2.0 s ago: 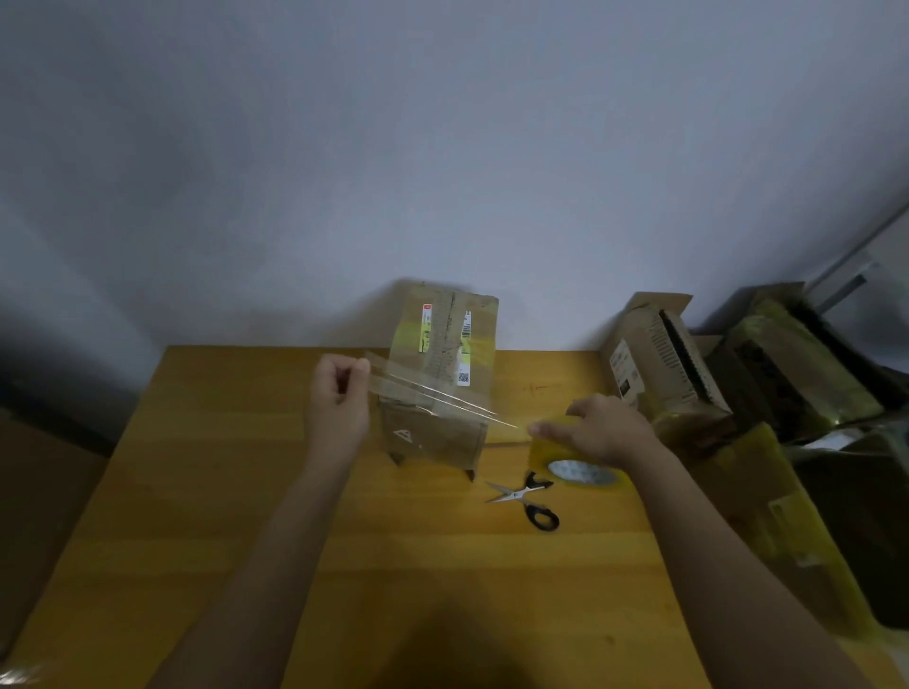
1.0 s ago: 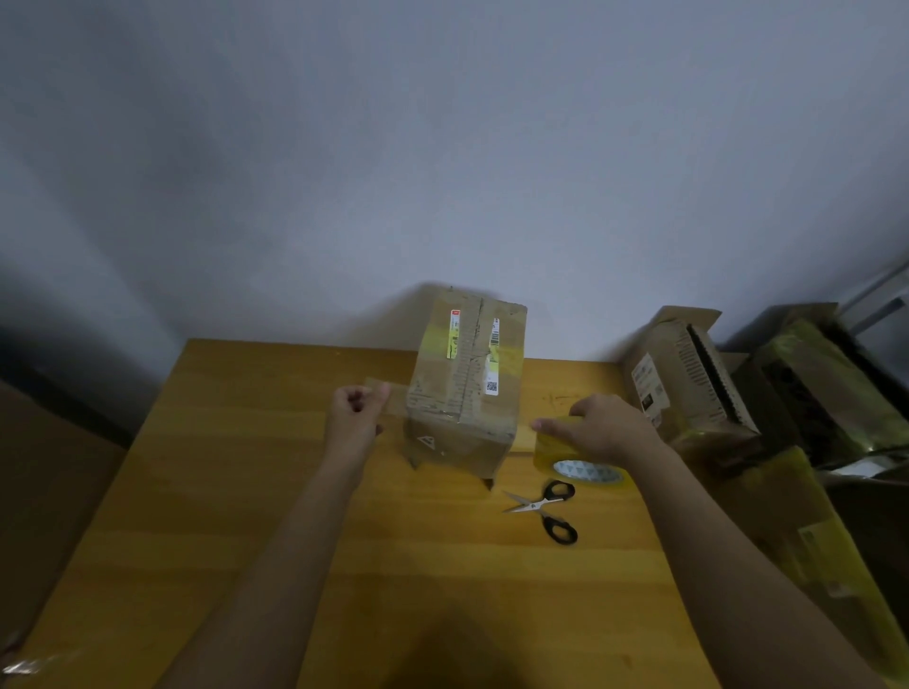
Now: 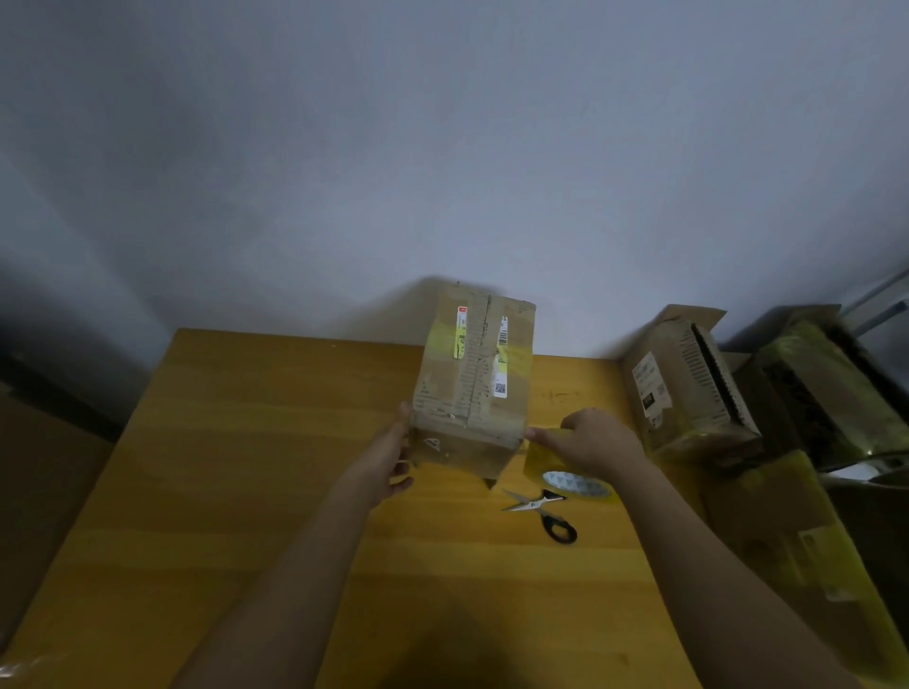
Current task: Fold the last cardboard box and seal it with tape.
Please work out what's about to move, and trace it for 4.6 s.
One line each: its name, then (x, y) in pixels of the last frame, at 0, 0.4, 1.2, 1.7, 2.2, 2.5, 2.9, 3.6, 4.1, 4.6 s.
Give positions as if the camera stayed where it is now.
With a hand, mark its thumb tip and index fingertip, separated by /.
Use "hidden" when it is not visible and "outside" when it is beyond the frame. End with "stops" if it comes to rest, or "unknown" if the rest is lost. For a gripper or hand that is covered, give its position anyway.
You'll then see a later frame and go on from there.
roll of yellowish clear packing tape: (571, 472) (566, 469) (560, 477) (562, 493) (569, 508) (556, 522) (531, 524) (540, 529) (542, 525) (534, 528)
black-handled scissors: (544, 509) (544, 509) (544, 509) (544, 509) (544, 509) (544, 509) (553, 506) (605, 474) (587, 466) (572, 460)
left hand: (409, 403)/(422, 433) (385, 382)/(418, 395) (518, 409)/(497, 351) (506, 406)/(492, 347) (549, 458)/(527, 472) (562, 504)/(557, 507) (535, 514)/(535, 513) (540, 519)/(542, 516) (539, 515)/(540, 510) (531, 519)/(529, 514)
right hand: (522, 425)/(569, 444) (519, 423)/(563, 445) (548, 436)/(570, 470) (555, 480)/(554, 480) (574, 483)/(556, 496) (565, 500)/(548, 512) (560, 517)/(553, 492) (610, 493)/(608, 479) (595, 496)/(593, 466) (578, 481)/(568, 461)

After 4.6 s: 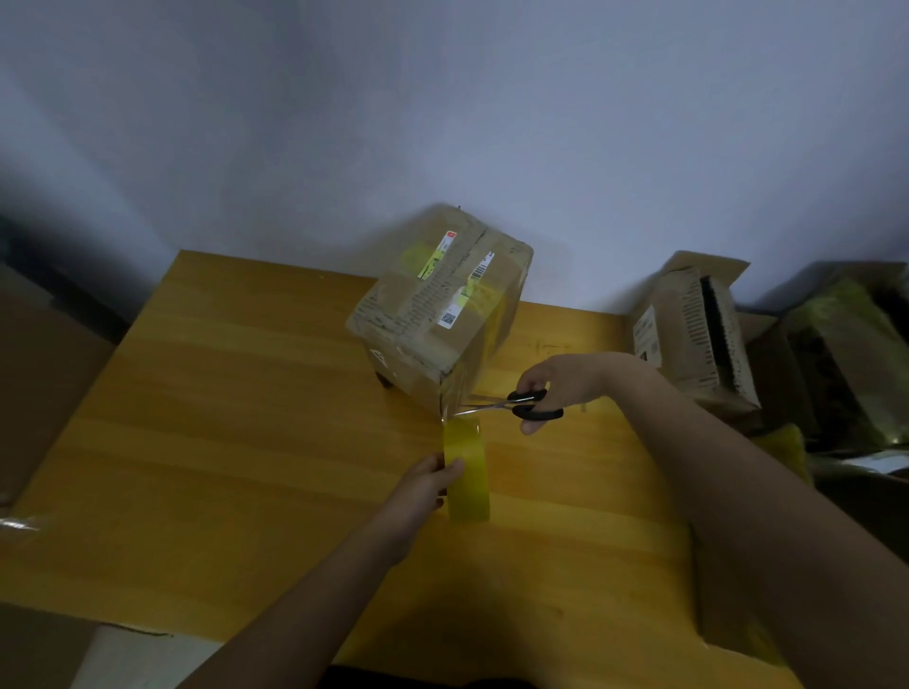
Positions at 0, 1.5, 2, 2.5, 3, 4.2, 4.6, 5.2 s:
roll of yellowish clear packing tape: (466, 469) (449, 501) (425, 493) (365, 476) (413, 493) (445, 504) stops
left hand: (461, 458)/(467, 455) (443, 454)/(452, 443) (416, 447)/(419, 433) (354, 447)/(356, 433) (382, 464)/(384, 464) (323, 397)/(330, 376) (377, 287)/(388, 286) (351, 270)/(385, 266)
right hand: (515, 426)/(516, 407) (525, 403)/(512, 368) (498, 396)/(478, 379) (367, 483)/(381, 459) (383, 525)/(413, 481) (462, 456)/(472, 441) (427, 342)/(480, 323) (469, 355)/(490, 331)

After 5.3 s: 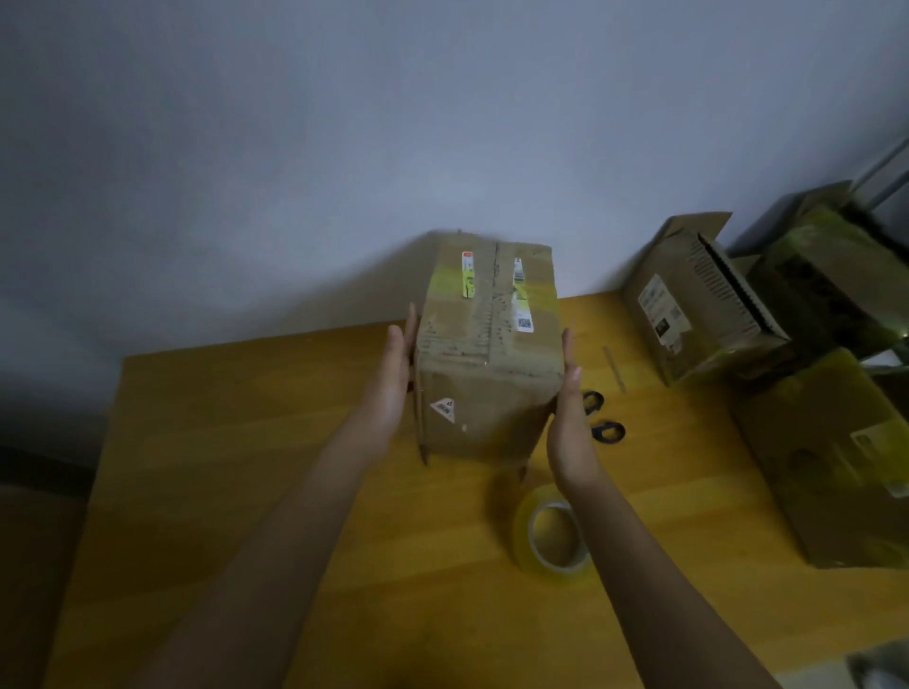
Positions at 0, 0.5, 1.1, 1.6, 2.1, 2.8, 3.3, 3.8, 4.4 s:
brown cardboard box with yellow-white labels: (489, 348) (457, 448) (438, 472) (409, 495) (426, 491) (392, 501) (324, 562) (334, 463) (458, 310)
left hand: (389, 317)/(408, 295) (390, 326)/(399, 318) (381, 349)/(409, 348) (365, 386)/(380, 366) (407, 434)/(384, 381) (400, 424)/(344, 368) (345, 454)/(256, 410) (219, 400)/(185, 389) (434, 283)/(382, 261)
right hand: (573, 354)/(573, 319) (534, 328)/(495, 325) (471, 350)/(449, 343) (405, 383)/(404, 338) (424, 416)/(412, 373) (454, 377)/(459, 341) (408, 417)/(387, 407) (427, 333)/(402, 316) (489, 372)/(526, 329)

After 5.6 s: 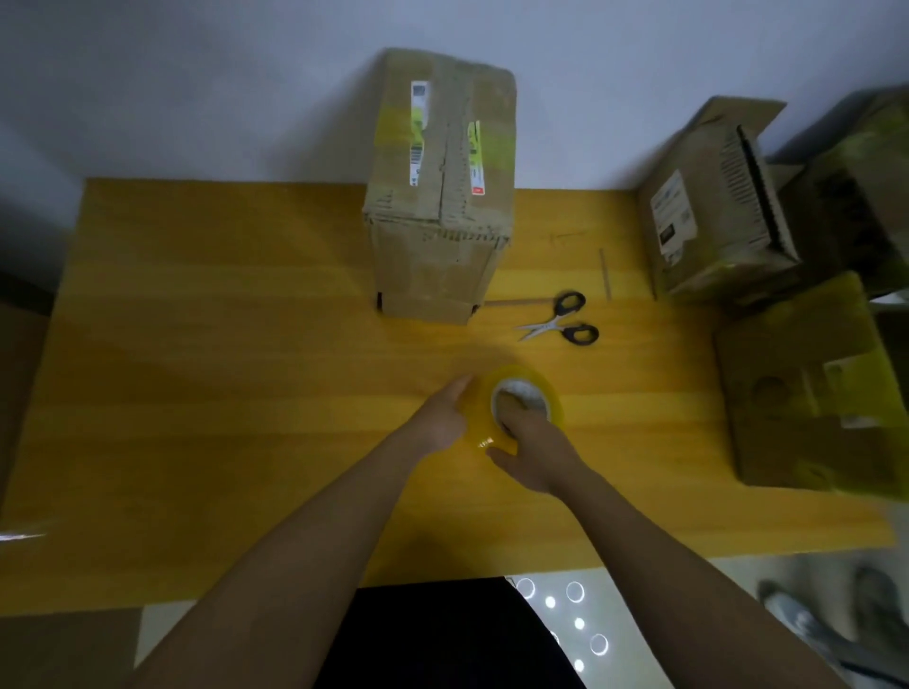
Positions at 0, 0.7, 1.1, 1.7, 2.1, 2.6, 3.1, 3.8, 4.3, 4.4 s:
roll of yellowish clear packing tape: (517, 406) (517, 368) (517, 366) (558, 339) (590, 270) (600, 279) (587, 259) (588, 251) (584, 269) (579, 272)
left hand: (459, 415)/(471, 373) (476, 338)/(476, 334) (457, 337)/(464, 350) (502, 228)/(462, 247) (416, 65)/(378, 99) (339, 139)/(319, 166) (335, 177)/(317, 205) (328, 173)/(311, 205) (335, 192)/(313, 220) (336, 195)/(315, 222)
right hand: (486, 443)/(494, 428) (527, 417)/(518, 384) (531, 409)/(517, 363) (539, 294)/(552, 275) (601, 197)/(584, 219) (555, 205)/(572, 217) (527, 205)/(562, 221) (529, 198)/(564, 211) (521, 222)/(558, 233) (518, 225)/(554, 238)

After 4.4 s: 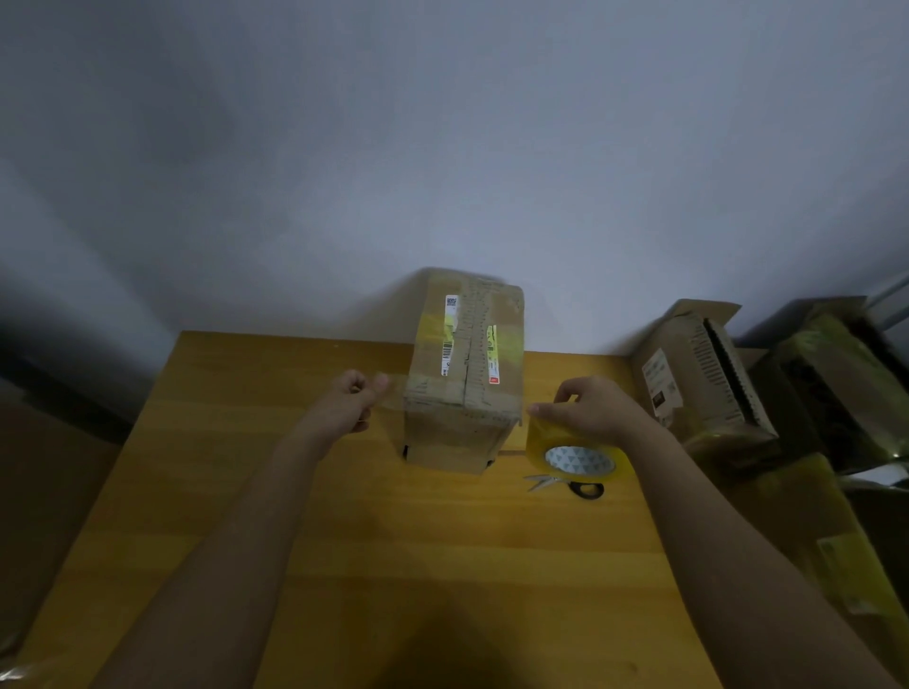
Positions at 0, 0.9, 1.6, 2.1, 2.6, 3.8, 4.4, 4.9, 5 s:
brown cardboard box with yellow-white labels: (464, 372) (465, 369) (479, 359) (474, 353) (464, 351) (451, 358) stops
roll of yellowish clear packing tape: (577, 446) (557, 447) (553, 454) (554, 458) (559, 462) (528, 508) (524, 514) stops
left hand: (384, 375)/(365, 396) (382, 346)/(410, 348) (463, 354)/(430, 322) (541, 386)/(519, 342) (522, 406)/(511, 353) (483, 446)/(458, 442) (551, 526)/(483, 467) (547, 524)/(474, 459) (547, 517)/(476, 449)
right hand: (526, 405)/(555, 414) (520, 403)/(543, 414) (518, 401)/(537, 413) (528, 409)/(531, 416) (555, 438)/(543, 440) (531, 495)/(517, 483) (554, 477)/(539, 477) (579, 470)/(570, 451) (570, 474)/(566, 458)

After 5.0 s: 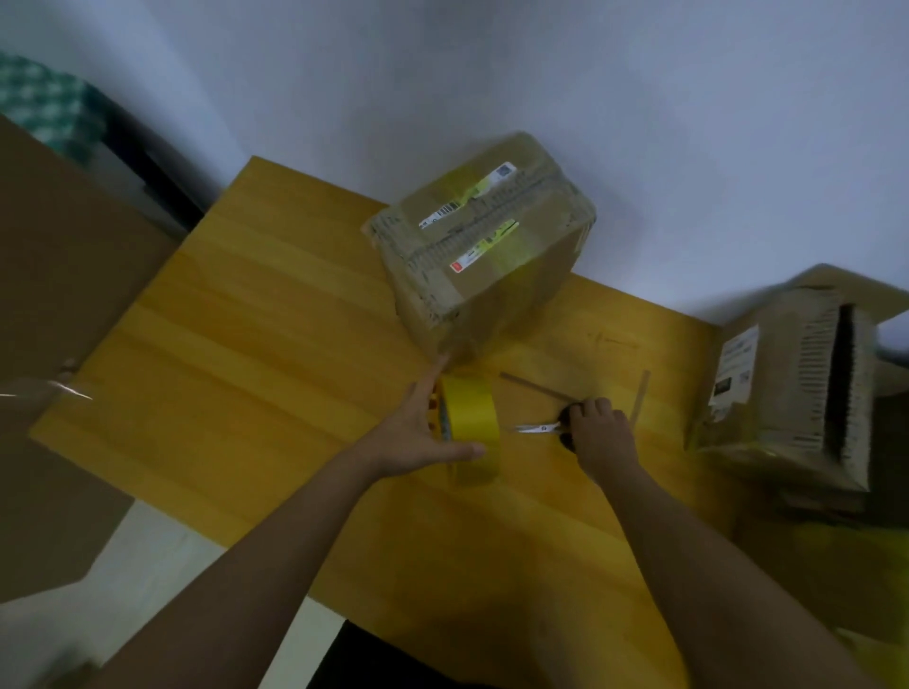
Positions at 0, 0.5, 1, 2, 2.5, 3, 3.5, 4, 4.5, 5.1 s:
roll of yellowish clear packing tape: (467, 429) (437, 409) (390, 409) (389, 412) (382, 412) (370, 416) (358, 414) (357, 406) (361, 409) (348, 410)
black-handled scissors: (554, 426) (548, 373) (433, 352) (419, 341) (403, 347) (404, 344) (392, 347) (399, 357) (394, 359) (403, 374)
left hand: (486, 446)/(452, 351) (455, 426)/(422, 327) (398, 436)/(391, 322) (392, 441)/(400, 343) (385, 439)/(394, 345) (374, 436)/(381, 343) (362, 420)/(363, 338) (354, 442)/(376, 337) (364, 439)/(377, 336) (348, 450)/(369, 333)
right hand: (568, 424)/(575, 407) (542, 389)/(555, 376) (456, 377)/(491, 363) (454, 376)/(488, 356) (437, 378)/(479, 362) (442, 378)/(480, 340) (469, 350)/(467, 341) (429, 391)/(477, 370) (420, 393)/(475, 369) (431, 397)/(476, 393)

